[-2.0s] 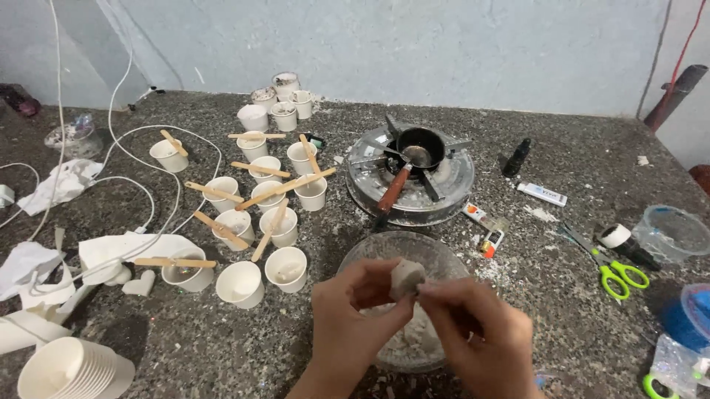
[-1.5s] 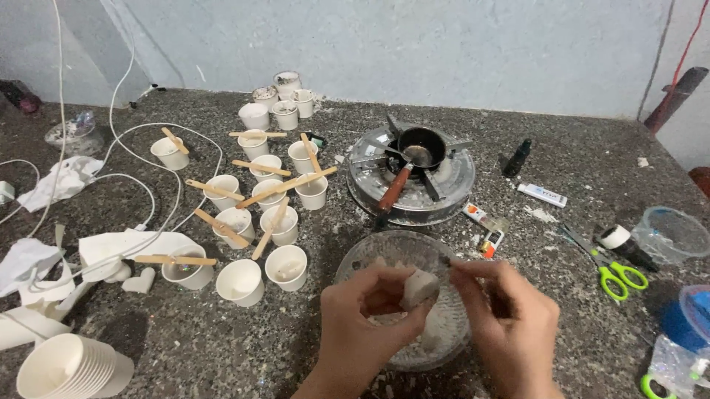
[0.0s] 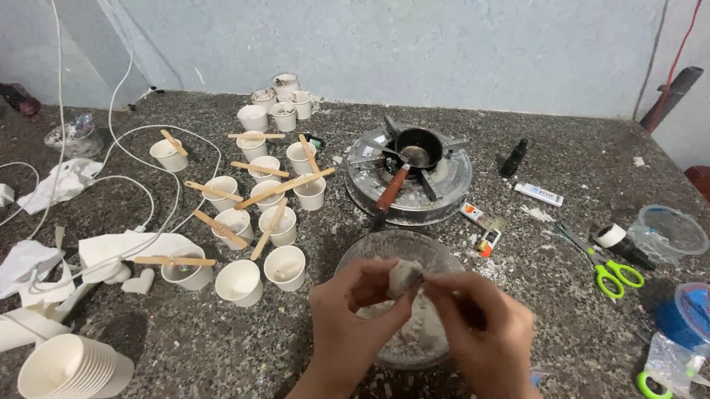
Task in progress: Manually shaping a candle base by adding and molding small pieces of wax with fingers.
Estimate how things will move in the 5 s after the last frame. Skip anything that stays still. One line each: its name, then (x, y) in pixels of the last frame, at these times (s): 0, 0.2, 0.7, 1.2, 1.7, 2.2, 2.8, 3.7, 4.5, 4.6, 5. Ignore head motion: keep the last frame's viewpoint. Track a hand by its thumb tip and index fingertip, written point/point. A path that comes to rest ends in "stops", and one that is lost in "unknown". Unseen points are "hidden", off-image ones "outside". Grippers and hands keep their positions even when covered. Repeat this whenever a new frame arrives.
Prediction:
small dark metal blade: (422, 279) (420, 285) (420, 283) (406, 289) (432, 273) (408, 285) (411, 280) (421, 277) (408, 279) (411, 278) (423, 268)
left hand: (418, 298)/(402, 267) (419, 296)/(402, 268) (416, 297)/(402, 267) (414, 297)/(402, 266) (419, 300)/(405, 268) (414, 297)/(401, 263) (410, 285)/(397, 260) (418, 288)/(408, 266) (413, 293)/(401, 264) stops
right hand: (427, 292)/(432, 284) (423, 299)/(427, 294) (426, 294)/(431, 290) (419, 301)/(418, 297) (441, 282)/(443, 277) (419, 297)/(420, 294) (420, 299)/(421, 288) (432, 290)/(431, 287) (423, 291)/(416, 290) (423, 289)/(421, 288) (433, 280)/(434, 281)

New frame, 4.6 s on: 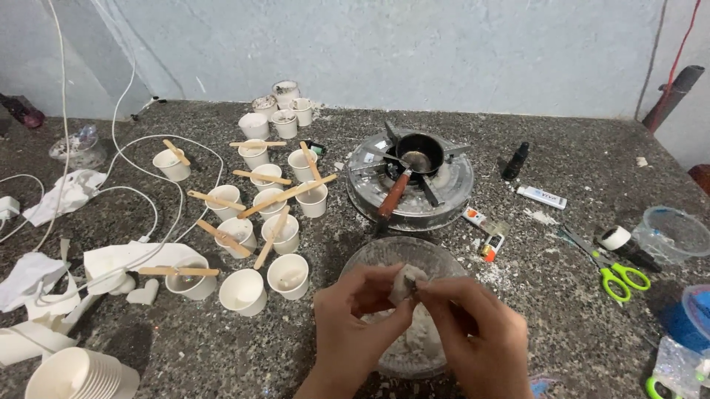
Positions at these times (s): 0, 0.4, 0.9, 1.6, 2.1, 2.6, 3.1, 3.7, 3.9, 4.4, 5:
small dark metal blade: (413, 286) (425, 276) (407, 289) (407, 289) (429, 279) (401, 297) (402, 295) (410, 286) (412, 283) (420, 278) (399, 294)
right hand: (425, 297)/(423, 296) (435, 288)/(436, 289) (422, 304)/(416, 300) (421, 304)/(415, 301) (436, 296)/(436, 285) (418, 311)/(412, 308) (420, 310)/(413, 304) (424, 298)/(420, 295) (427, 295)/(423, 293) (429, 291)/(426, 288) (418, 308)/(411, 304)

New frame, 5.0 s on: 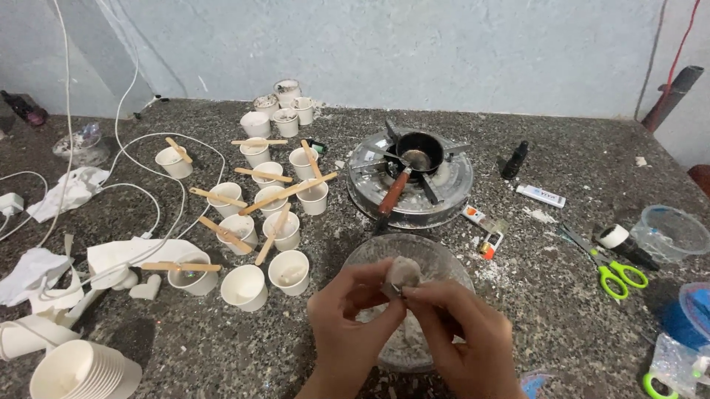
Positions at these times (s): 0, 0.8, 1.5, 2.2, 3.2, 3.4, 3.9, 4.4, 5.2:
small dark metal blade: (398, 289) (411, 279) (405, 286) (414, 284) (411, 279) (433, 274) (400, 290) (407, 284) (425, 270)
left hand: (406, 294)/(393, 265) (408, 297)/(394, 267) (406, 296)/(391, 264) (406, 297)/(391, 259) (411, 294)/(384, 286) (407, 298)/(381, 286) (406, 293)/(380, 283) (406, 292)/(377, 300) (408, 296)/(378, 305)
right hand: (416, 304)/(410, 300) (425, 293)/(423, 289) (416, 300)/(414, 293) (424, 298)/(424, 291) (427, 292)/(422, 290) (438, 285)/(438, 281) (415, 304)/(414, 299) (418, 297)/(418, 292) (434, 284)/(431, 283)

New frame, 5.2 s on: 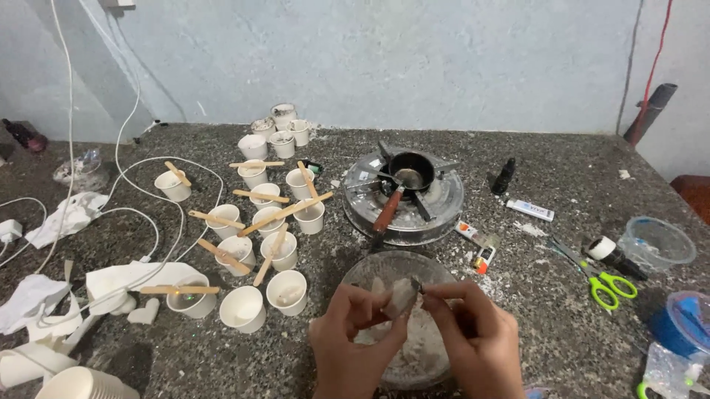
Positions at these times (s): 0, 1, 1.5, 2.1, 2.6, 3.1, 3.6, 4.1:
small dark metal blade: (418, 287) (402, 306) (400, 299) (397, 310) (398, 304) (413, 295) (395, 309) (405, 295)
left hand: (402, 313)/(374, 324) (398, 309)/(373, 325) (396, 311)/(369, 333) (395, 309)/(360, 332) (396, 312)/(363, 335) (396, 314)/(365, 340) (389, 308)/(355, 338) (396, 308)/(362, 341)
right hand: (428, 301)/(425, 300) (410, 319)/(408, 316) (412, 313)/(410, 312) (409, 320)/(406, 318) (408, 315)/(406, 316) (416, 310)/(417, 302) (410, 321)/(406, 313) (415, 308)/(413, 306)

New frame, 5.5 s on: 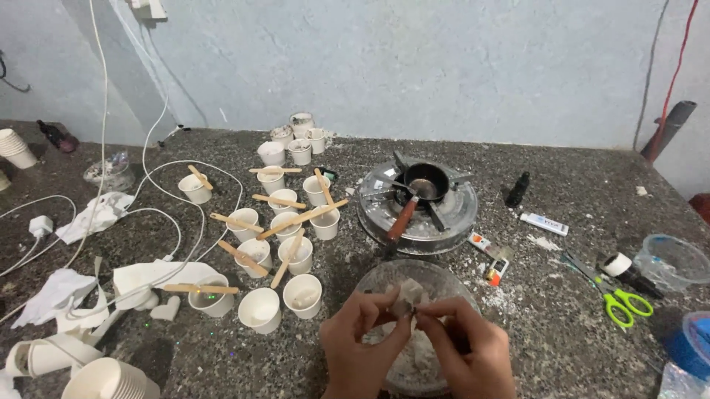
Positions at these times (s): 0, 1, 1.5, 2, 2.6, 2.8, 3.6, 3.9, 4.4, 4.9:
small dark metal blade: (410, 308) (410, 304) (425, 298) (427, 301) (434, 302) (420, 309) (417, 307) (431, 296) (418, 303) (454, 286)
left hand: (407, 313)/(375, 335) (410, 309)/(396, 303) (415, 313)/(398, 292) (417, 317)/(412, 296) (415, 315)/(409, 295) (413, 312)/(409, 296) (411, 310)/(406, 294) (417, 317)/(409, 297) stops
right hand: (422, 320)/(422, 321) (420, 318)/(420, 310) (435, 313)/(435, 306) (434, 320)/(434, 309) (438, 316)/(442, 308) (426, 324)/(428, 316) (428, 322)/(427, 313) (434, 316)/(437, 306) (430, 316)/(429, 311) (459, 299)/(456, 290)

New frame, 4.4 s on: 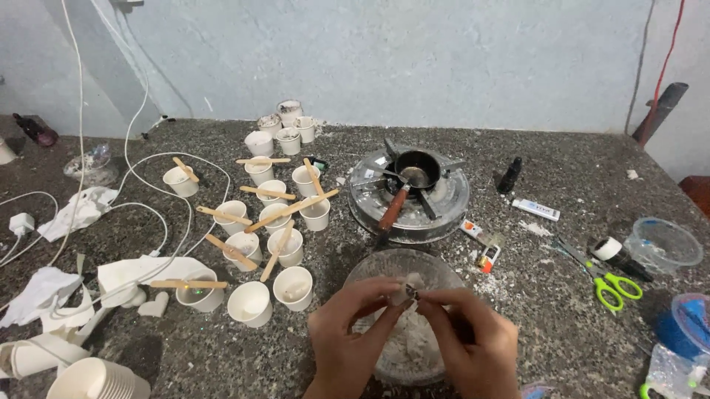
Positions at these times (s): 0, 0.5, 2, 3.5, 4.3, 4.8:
small dark metal blade: (412, 293) (448, 274) (415, 289) (414, 302) stops
left hand: (405, 302)/(400, 287) (405, 305)/(400, 290) (402, 306)/(399, 291) (402, 306)/(401, 295) (401, 307)/(400, 295) (401, 310)/(400, 302)
right hand: (423, 305)/(423, 300) (453, 287)/(450, 278) (421, 304)/(422, 300) (422, 316)/(419, 279) (419, 318)/(413, 281) (418, 313)/(409, 289)

